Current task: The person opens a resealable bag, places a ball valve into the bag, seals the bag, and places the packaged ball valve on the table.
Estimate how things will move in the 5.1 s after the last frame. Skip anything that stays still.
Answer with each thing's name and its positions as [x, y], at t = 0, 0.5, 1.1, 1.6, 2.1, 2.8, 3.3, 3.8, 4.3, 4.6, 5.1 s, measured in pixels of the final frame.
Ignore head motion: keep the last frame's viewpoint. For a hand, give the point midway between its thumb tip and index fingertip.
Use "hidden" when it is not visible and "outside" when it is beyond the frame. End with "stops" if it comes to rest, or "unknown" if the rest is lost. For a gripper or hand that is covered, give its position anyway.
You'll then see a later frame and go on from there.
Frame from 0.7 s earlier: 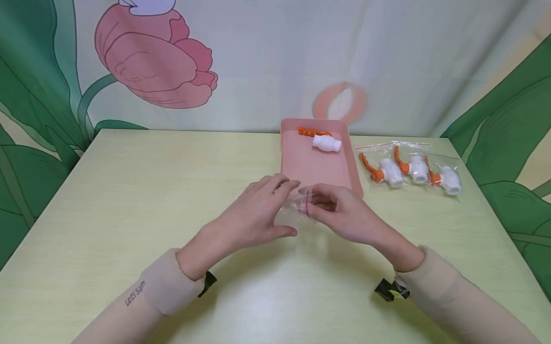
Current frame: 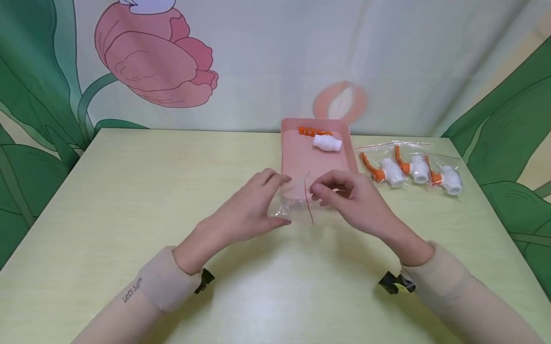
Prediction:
clear resealable bag with red strip: [291, 203] [290, 202] [291, 211] [292, 213] [293, 218] [291, 218] [288, 217] [287, 216] [286, 216] [286, 214] [280, 208]
left hand: [281, 198] [279, 195] [284, 201] [286, 205] [285, 209] [280, 208] [276, 207] [276, 207] [275, 206] [275, 205] [269, 200]
right hand: [303, 188] [323, 161] [326, 155] [320, 149] [314, 147] [309, 148] [311, 152] [314, 142] [322, 135] [322, 137] [325, 140]

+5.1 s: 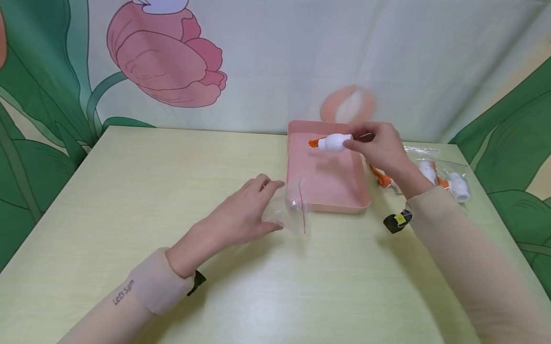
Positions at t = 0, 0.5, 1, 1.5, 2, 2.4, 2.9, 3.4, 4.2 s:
clear resealable bag with red strip: [285, 210] [277, 202] [273, 194] [279, 196] [287, 203] [294, 205] [296, 202] stops
white ball valve with orange handle: [334, 143] [337, 155] [341, 166] [336, 181] [323, 188] [314, 196] [304, 198] [298, 201] [297, 202]
left hand: [275, 202] [269, 195] [266, 190] [272, 191] [283, 197] [290, 200] stops
right hand: [332, 144] [336, 156] [342, 167] [339, 181] [328, 189] [319, 196] [310, 200] [302, 203] [302, 199]

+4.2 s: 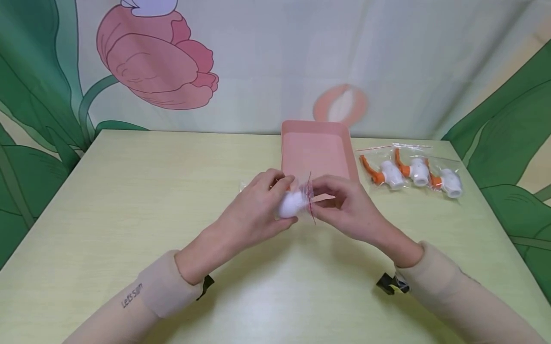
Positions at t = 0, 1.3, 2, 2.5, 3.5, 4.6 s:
clear resealable bag with red strip: [289, 201] [286, 195] [284, 193] [286, 194] [304, 203] [301, 198]
white ball valve with orange handle: [290, 202] [286, 197] [282, 195] [285, 197] [309, 212] [307, 207]
left hand: [285, 197] [283, 192] [281, 188] [285, 186] [284, 171] [281, 167]
right hand: [295, 198] [298, 198] [298, 199] [298, 191] [310, 188] [326, 180]

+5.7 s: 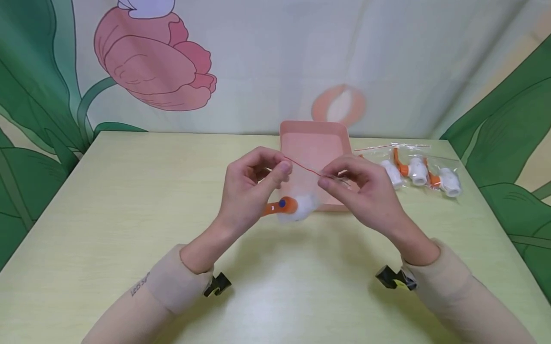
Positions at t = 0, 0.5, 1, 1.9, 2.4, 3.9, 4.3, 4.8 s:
clear resealable bag with red strip: [297, 196] [299, 197] [301, 202] [294, 197] [298, 195] [306, 204] [302, 208] [306, 205]
white ball valve with orange handle: [295, 206] [305, 205] [309, 211] [295, 205] [303, 203] [312, 212] [305, 216] [312, 212]
left hand: [282, 166] [280, 169] [289, 177] [285, 173] [280, 171] [294, 188] stops

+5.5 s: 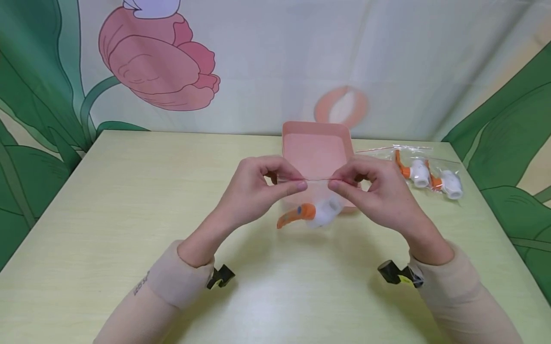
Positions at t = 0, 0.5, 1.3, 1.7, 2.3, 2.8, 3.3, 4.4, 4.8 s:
left hand: [295, 184] [296, 187] [301, 191] [298, 185] [300, 187] [306, 189] [304, 190] [300, 184] [296, 180]
right hand: [319, 185] [314, 189] [317, 193] [319, 187] [310, 189] [309, 191] [308, 191] [315, 190] [319, 187]

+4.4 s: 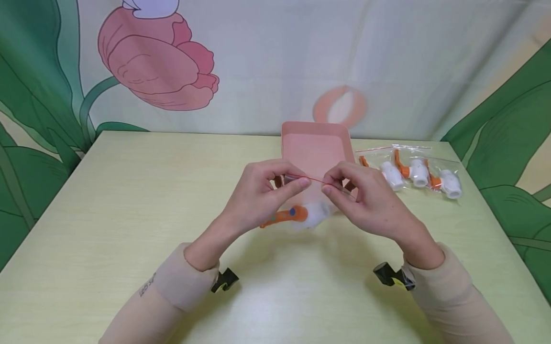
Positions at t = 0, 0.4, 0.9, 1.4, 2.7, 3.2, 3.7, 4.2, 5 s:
clear resealable bag with red strip: [301, 204] [301, 202] [302, 200] [301, 200] [293, 198] [290, 195] [293, 192] [297, 188] [336, 189]
white ball valve with orange handle: [307, 214] [307, 213] [307, 211] [307, 211] [295, 205] [293, 199] [295, 194] [301, 190] [341, 190]
left hand: [299, 183] [296, 179] [291, 178] [289, 179] [290, 175] [290, 170] [293, 166] [292, 166] [284, 173]
right hand: [314, 189] [318, 186] [322, 186] [324, 187] [318, 180] [294, 192] [289, 187] [293, 186] [326, 182]

